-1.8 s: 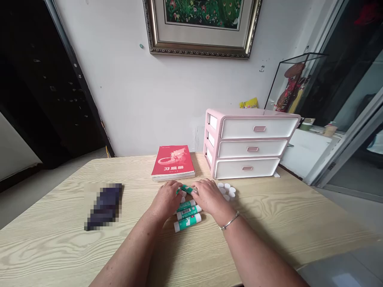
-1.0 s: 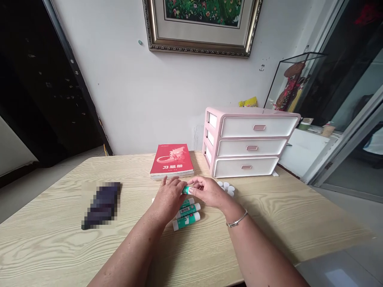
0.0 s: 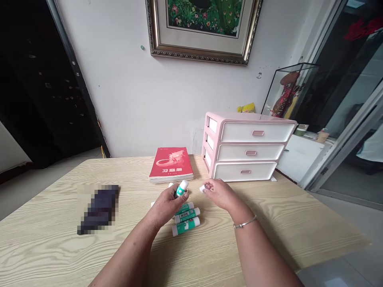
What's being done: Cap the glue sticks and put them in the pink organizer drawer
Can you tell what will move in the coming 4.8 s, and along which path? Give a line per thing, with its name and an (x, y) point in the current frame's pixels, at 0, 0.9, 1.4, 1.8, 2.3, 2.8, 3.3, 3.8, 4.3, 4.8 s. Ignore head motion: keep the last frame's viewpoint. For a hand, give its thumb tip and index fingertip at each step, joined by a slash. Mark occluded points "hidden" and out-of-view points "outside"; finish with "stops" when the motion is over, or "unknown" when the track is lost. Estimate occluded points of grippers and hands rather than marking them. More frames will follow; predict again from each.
green and white glue stick: (181, 189) (178, 193) (166, 193) (152, 189) (157, 184) (163, 185) (165, 186) (157, 189) stops
green and white glue stick: (172, 186) (172, 186) (172, 186) (172, 186) (172, 186) (178, 185) (181, 188) (175, 186) (179, 190) (183, 191)
white glue stick cap: (203, 189) (188, 189) (176, 183) (160, 179) (163, 180) (169, 183) stops
white glue stick cap: hidden hidden hidden hidden hidden hidden hidden hidden (216, 188) (191, 185)
left hand: (190, 193)/(188, 195) (185, 200)/(184, 200) (179, 181)/(173, 200) (160, 175)/(159, 193) (164, 185)/(160, 189) (157, 192)/(165, 182) (172, 190)/(176, 179) (182, 190)/(180, 187) (187, 194)/(185, 192) (186, 200)/(185, 199)
right hand: (203, 189)/(201, 184) (188, 191)/(185, 183) (199, 179)/(193, 178) (199, 179)/(193, 181) (202, 176)/(199, 178) (185, 192)/(181, 192) (188, 188)/(187, 189) (216, 179)/(214, 181) (218, 189)/(213, 186) (193, 185)/(191, 180)

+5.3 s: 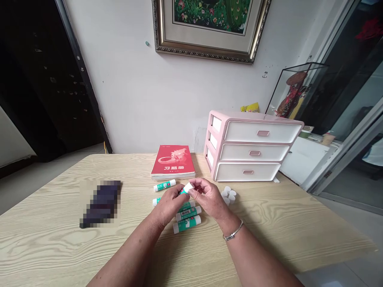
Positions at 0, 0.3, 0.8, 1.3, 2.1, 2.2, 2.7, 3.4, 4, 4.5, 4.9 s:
green and white glue stick: (185, 191) (177, 192) (167, 191) (171, 191) (190, 189) (188, 189) (179, 182) stops
green and white glue stick: (170, 198) (170, 198) (170, 198) (170, 198) (170, 198) (170, 198) hidden hidden (168, 192) (172, 185) (185, 181)
white glue stick cap: (189, 187) (181, 184) (169, 182) (173, 182) (198, 185) (196, 187) (184, 179) (186, 184) stops
left hand: (188, 192)/(187, 198) (179, 179)/(180, 199) (169, 176)/(171, 195) (174, 177)/(176, 196) (167, 180)/(167, 189) (168, 182)/(168, 189) (174, 184)/(175, 187) (177, 184)/(177, 193) (166, 195)/(165, 189) (173, 188)/(172, 185) (187, 188)/(186, 180)
right hand: (190, 189)/(189, 180) (195, 184)/(192, 182) (194, 185)/(191, 186) (193, 185)/(191, 185) (196, 181)/(196, 182) (194, 182)/(193, 181) (196, 183)/(195, 174) (223, 189)/(220, 186) (222, 194)/(216, 190) (198, 183)/(197, 176) (200, 181)/(200, 172)

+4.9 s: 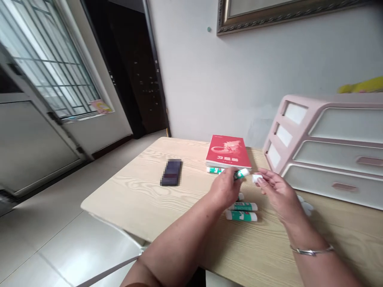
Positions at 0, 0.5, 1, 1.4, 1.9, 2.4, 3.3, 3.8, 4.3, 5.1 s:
green and white glue stick: (241, 174) (244, 178) (248, 181) (248, 182) (242, 182) (232, 174) (222, 176) stops
green and white glue stick: (236, 191) (236, 191) (236, 191) (236, 191) (236, 191) (236, 191) (236, 191) (237, 190) (236, 191) (237, 178)
white glue stick cap: (257, 179) (254, 176) (249, 179) (246, 179) (236, 173) (222, 167) (220, 179) (222, 176) stops
left hand: (242, 181)/(241, 173) (241, 184)/(243, 183) (238, 187)/(243, 185) (239, 185)/(240, 189) (234, 169)/(230, 188) (221, 165)/(221, 177) (214, 176)/(215, 170) (230, 192)/(225, 193) (229, 193)/(227, 194) (233, 182)/(232, 180)
right hand: (259, 178)/(259, 169) (255, 176)/(251, 167) (253, 181)/(249, 169) (248, 182)/(244, 169) (269, 175)/(263, 171) (274, 175)/(265, 172) (291, 196)/(289, 195) (281, 207)/(278, 201) (248, 188)/(243, 181) (251, 200)/(250, 189)

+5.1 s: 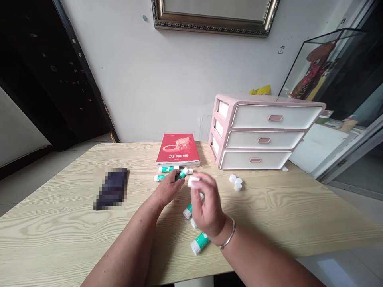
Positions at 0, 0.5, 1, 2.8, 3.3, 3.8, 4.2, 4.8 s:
green and white glue stick: (181, 175) (179, 173) (185, 174) (170, 177) (173, 182) (170, 184) stops
green and white glue stick: (190, 210) (190, 210) (190, 210) (190, 210) (190, 210) (190, 187) (189, 187) (197, 192)
green and white glue stick: (201, 242) (201, 242) (201, 242) (201, 242) (201, 242) (201, 242) (201, 242) (209, 225)
white glue stick cap: (193, 182) (191, 171) (194, 170) (174, 174) (178, 180) stops
left hand: (184, 177)/(184, 176) (183, 177)/(183, 175) (184, 182)/(187, 178) (174, 176)/(170, 182) (175, 181)/(174, 177) (191, 189)/(187, 190) (189, 190)/(186, 191) (213, 229)/(214, 226)
right hand: (194, 194)/(189, 185) (193, 179)/(191, 168) (196, 170)/(194, 163) (200, 171)/(195, 170) (220, 167)/(218, 165) (230, 176)/(226, 173) (208, 182)/(205, 182) (204, 184)/(201, 181)

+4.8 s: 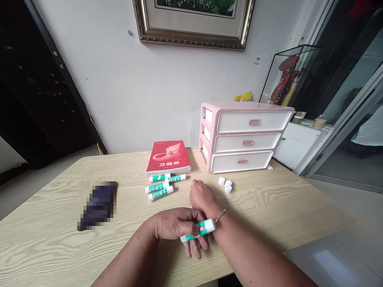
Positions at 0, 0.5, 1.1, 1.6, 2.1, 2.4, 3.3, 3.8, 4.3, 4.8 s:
green and white glue stick: (187, 199) (194, 203) hidden hidden hidden hidden hidden hidden hidden hidden
green and white glue stick: (185, 195) (185, 195) (185, 195) (185, 195) (185, 195) (185, 195) (173, 195) (183, 184) (192, 172) (194, 172)
green and white glue stick: (198, 230) (191, 218) (184, 196) (182, 187) (180, 186) (175, 192) (167, 187) (168, 184) (177, 194) (177, 192)
white glue stick cap: (221, 181) (212, 179) (199, 176) (190, 179) (185, 182) (180, 185) (169, 180) (172, 179) (182, 191) (180, 188)
left hand: (205, 234)/(206, 232) (197, 220)/(196, 219) (185, 197)/(185, 197) (180, 193)/(181, 191) (181, 192)/(183, 189) (177, 180)/(177, 195) (172, 178)/(166, 194) (174, 186)/(171, 189) (177, 198)/(178, 192) (171, 203)/(174, 205)
right hand: (196, 190)/(192, 187) (215, 176)/(214, 174) (201, 175)/(197, 171) (193, 176)/(188, 172) (186, 180)/(183, 175) (182, 186)/(179, 178) (180, 199)/(172, 189) (186, 187)/(185, 182) (192, 174)/(192, 171) (193, 174)/(194, 171)

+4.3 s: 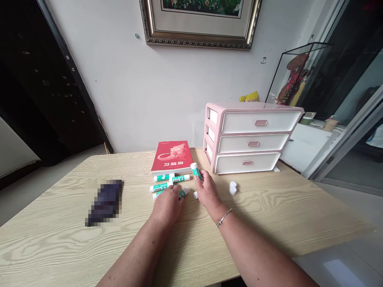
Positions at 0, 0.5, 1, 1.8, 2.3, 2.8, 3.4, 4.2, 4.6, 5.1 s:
green and white glue stick: hidden hidden hidden hidden (183, 194) (187, 189) (187, 189) (188, 190) (186, 191) (171, 190)
green and white glue stick: (196, 173) (199, 172) (196, 173) (188, 183) (193, 190) (202, 191) stops
green and white glue stick: (181, 194) (181, 192) (185, 189) hidden hidden hidden hidden hidden hidden (182, 186)
white glue stick cap: (186, 191) (184, 188) (190, 185) hidden hidden hidden hidden hidden hidden (187, 182)
white glue stick cap: (233, 191) (233, 191) (233, 191) (233, 191) (233, 191) hidden hidden (195, 183) (189, 187) (173, 181)
left hand: (181, 198)/(182, 192) (175, 203)/(178, 205) (176, 197)/(184, 195) (183, 186)/(182, 177) (190, 198)/(192, 187) (190, 196)/(188, 190) (192, 196)/(189, 190) (191, 197)/(193, 191) (188, 198)/(191, 193) (173, 177)/(172, 194)
right hand: (196, 175)/(197, 172) (197, 174)/(198, 172) (196, 177)/(197, 172) (186, 185)/(185, 179) (187, 194)/(187, 188) (226, 183)/(227, 180) (224, 194)/(220, 186) (196, 184)/(192, 175) (190, 189)/(185, 178) (207, 172)/(204, 170)

